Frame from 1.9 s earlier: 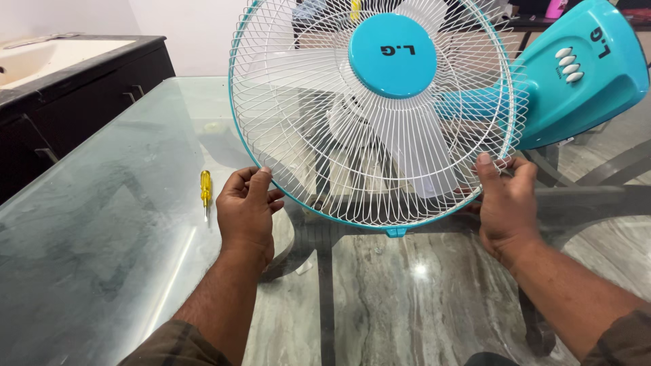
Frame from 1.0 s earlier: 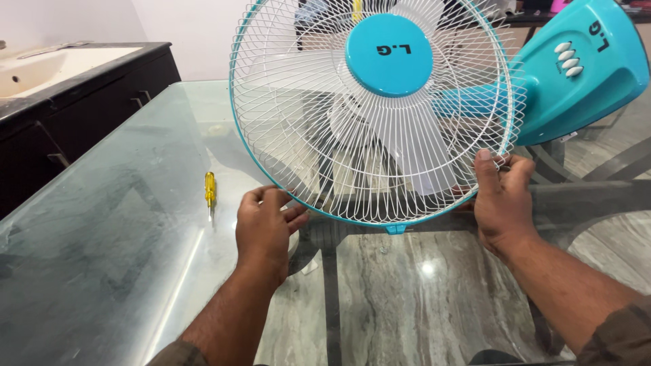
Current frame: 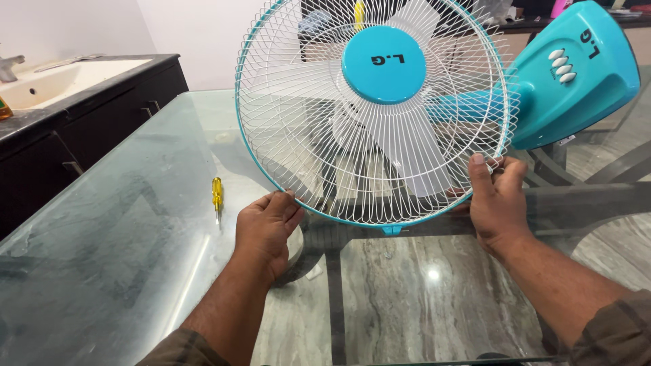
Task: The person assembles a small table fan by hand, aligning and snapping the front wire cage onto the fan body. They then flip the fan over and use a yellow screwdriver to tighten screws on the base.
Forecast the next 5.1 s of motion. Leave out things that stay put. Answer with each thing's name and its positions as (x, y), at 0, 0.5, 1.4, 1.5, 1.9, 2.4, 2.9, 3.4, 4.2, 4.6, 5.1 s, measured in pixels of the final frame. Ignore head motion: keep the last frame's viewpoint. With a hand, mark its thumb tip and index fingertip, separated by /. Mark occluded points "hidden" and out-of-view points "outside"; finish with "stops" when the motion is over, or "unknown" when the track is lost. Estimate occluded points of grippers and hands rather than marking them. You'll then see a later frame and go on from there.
teal table fan with white wire cage: (395, 108) (396, 108) (391, 111) (394, 110) (396, 109) (397, 111) (406, 115) stops
left hand: (290, 191)/(294, 195) (291, 194)/(297, 196) (236, 133)/(247, 142) (239, 130)/(249, 139) (236, 128)/(247, 135) (238, 130)/(249, 139) (245, 142)/(252, 147) (235, 102)/(245, 110) (239, 105)/(243, 114) (241, 105)/(236, 105) (242, 103)/(243, 109)
right hand: (477, 158)/(490, 162) (478, 157)/(490, 160) (458, 162)/(488, 160) (462, 163)/(491, 162) (464, 164)/(495, 162) (471, 163)/(496, 161) (493, 155)/(506, 154) (491, 158)/(504, 158) (489, 159)/(506, 157) (488, 160)/(504, 153) (489, 160)/(505, 151)

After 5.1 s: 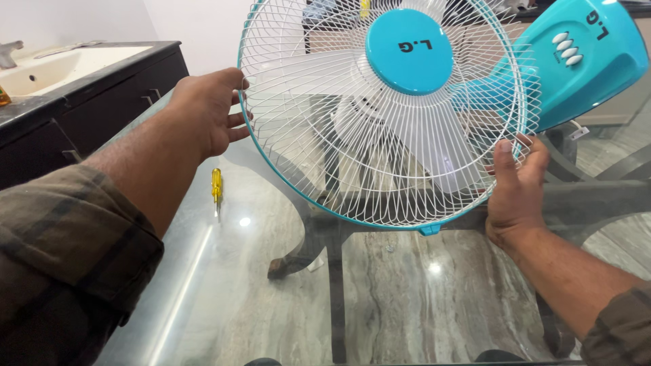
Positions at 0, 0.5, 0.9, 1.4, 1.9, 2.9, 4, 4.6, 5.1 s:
left hand: (245, 81)/(246, 88) (244, 63)/(245, 73) (233, 78)/(237, 81) (234, 83)/(243, 88) (236, 80)/(242, 73) (286, 156)/(262, 131) (281, 154)/(303, 153) (273, 149)/(297, 140) (276, 152)/(297, 142)
right hand: (502, 144)/(518, 135) (506, 146)/(522, 127) (490, 149)/(521, 127) (499, 148)/(521, 145) (504, 142)/(524, 142) (515, 84)/(470, 101) (521, 87)/(477, 101) (518, 90)/(469, 104) (524, 86)/(481, 99)

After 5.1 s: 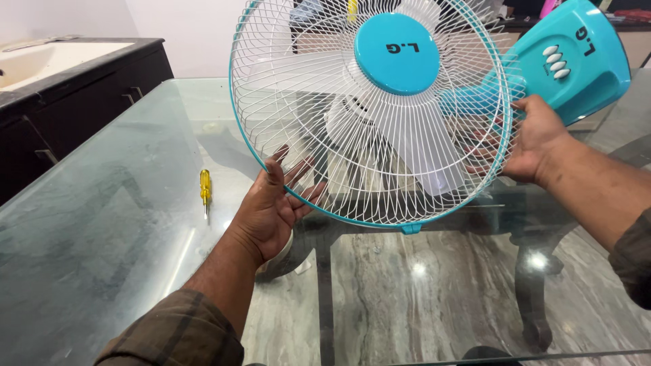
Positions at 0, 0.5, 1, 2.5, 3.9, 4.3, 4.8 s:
left hand: (268, 160)/(288, 149) (269, 161)/(289, 151) (271, 163)/(286, 152) (260, 160)/(283, 155) (261, 158)/(280, 155) (258, 159)/(278, 156) (267, 170)/(270, 172)
right hand: (508, 98)/(468, 110) (504, 101)/(469, 107) (503, 107)/(471, 108) (509, 144)/(473, 146) (486, 170)/(477, 155) (486, 167)/(472, 155) (482, 173)/(468, 161)

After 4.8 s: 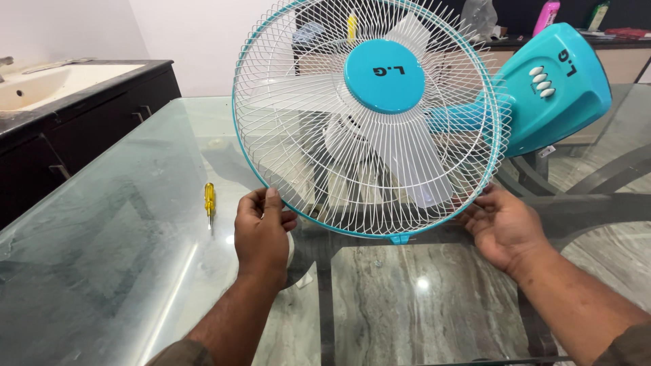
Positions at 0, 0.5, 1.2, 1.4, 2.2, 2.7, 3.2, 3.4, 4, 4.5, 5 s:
left hand: (273, 189)/(276, 191) (294, 206)/(274, 190) (294, 206)/(276, 189) (294, 205)/(276, 188) (260, 201)/(263, 193) (215, 224)/(207, 213) (256, 165)/(220, 162) (277, 175)/(239, 181) (301, 189)/(281, 185) (257, 173)/(276, 176) (262, 172)/(282, 181)
right hand: (480, 193)/(467, 180) (475, 193)/(469, 180) (476, 191)/(472, 180) (476, 191)/(474, 180) (481, 191)/(478, 180) (490, 191)/(484, 181) (527, 149)/(492, 165) (510, 142)/(469, 147) (494, 154)/(464, 156) (474, 177)/(444, 180) (476, 170)/(439, 175)

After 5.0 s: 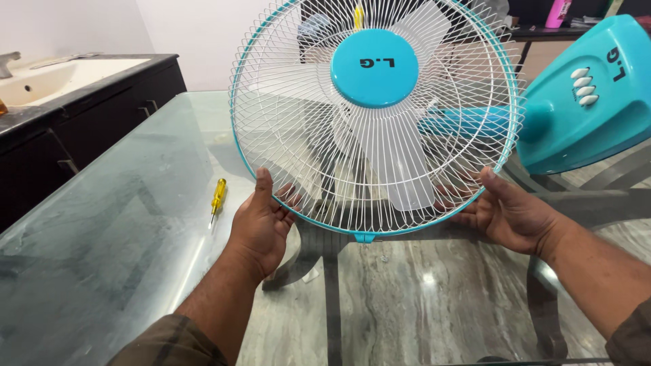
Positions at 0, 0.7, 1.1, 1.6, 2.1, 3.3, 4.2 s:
left hand: (260, 170)/(282, 178) (282, 132)/(220, 133) (287, 138)/(222, 135) (276, 139)/(225, 141) (279, 147)/(244, 143) (312, 184)/(308, 181) (260, 187)/(282, 190)
right hand: (485, 167)/(445, 171) (521, 77)/(477, 90) (512, 85)/(481, 96) (511, 100)/(460, 114) (504, 125)/(466, 131) (463, 175)/(435, 164) (477, 172)/(438, 166)

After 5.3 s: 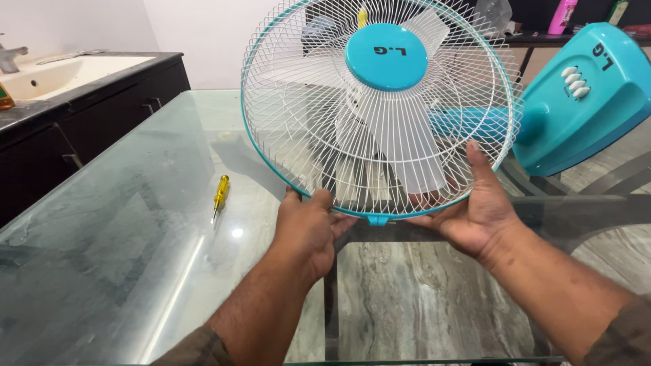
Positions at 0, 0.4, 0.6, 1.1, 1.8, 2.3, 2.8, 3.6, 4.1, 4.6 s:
teal table fan with white wire cage: (401, 101) (395, 113) (397, 111) (398, 111) (398, 108) (397, 106) (400, 100) (402, 92) (400, 96) (402, 104)
left hand: (328, 188)/(317, 175) (336, 215)/(341, 215) (342, 219)/(341, 217) (340, 214)/(338, 214) (334, 210)/(331, 215) (334, 207)/(335, 206) (344, 195)/(339, 192) (351, 138)/(344, 150) (342, 165)/(345, 171) (352, 211)/(345, 205)
right hand: (471, 139)/(426, 145) (445, 169)/(421, 170) (446, 169)/(420, 169) (444, 170)/(422, 169) (444, 169)/(418, 169) (439, 175)/(421, 169) (435, 172)/(412, 176) (457, 129)/(429, 142) (440, 163)/(422, 176) (420, 195)/(406, 205)

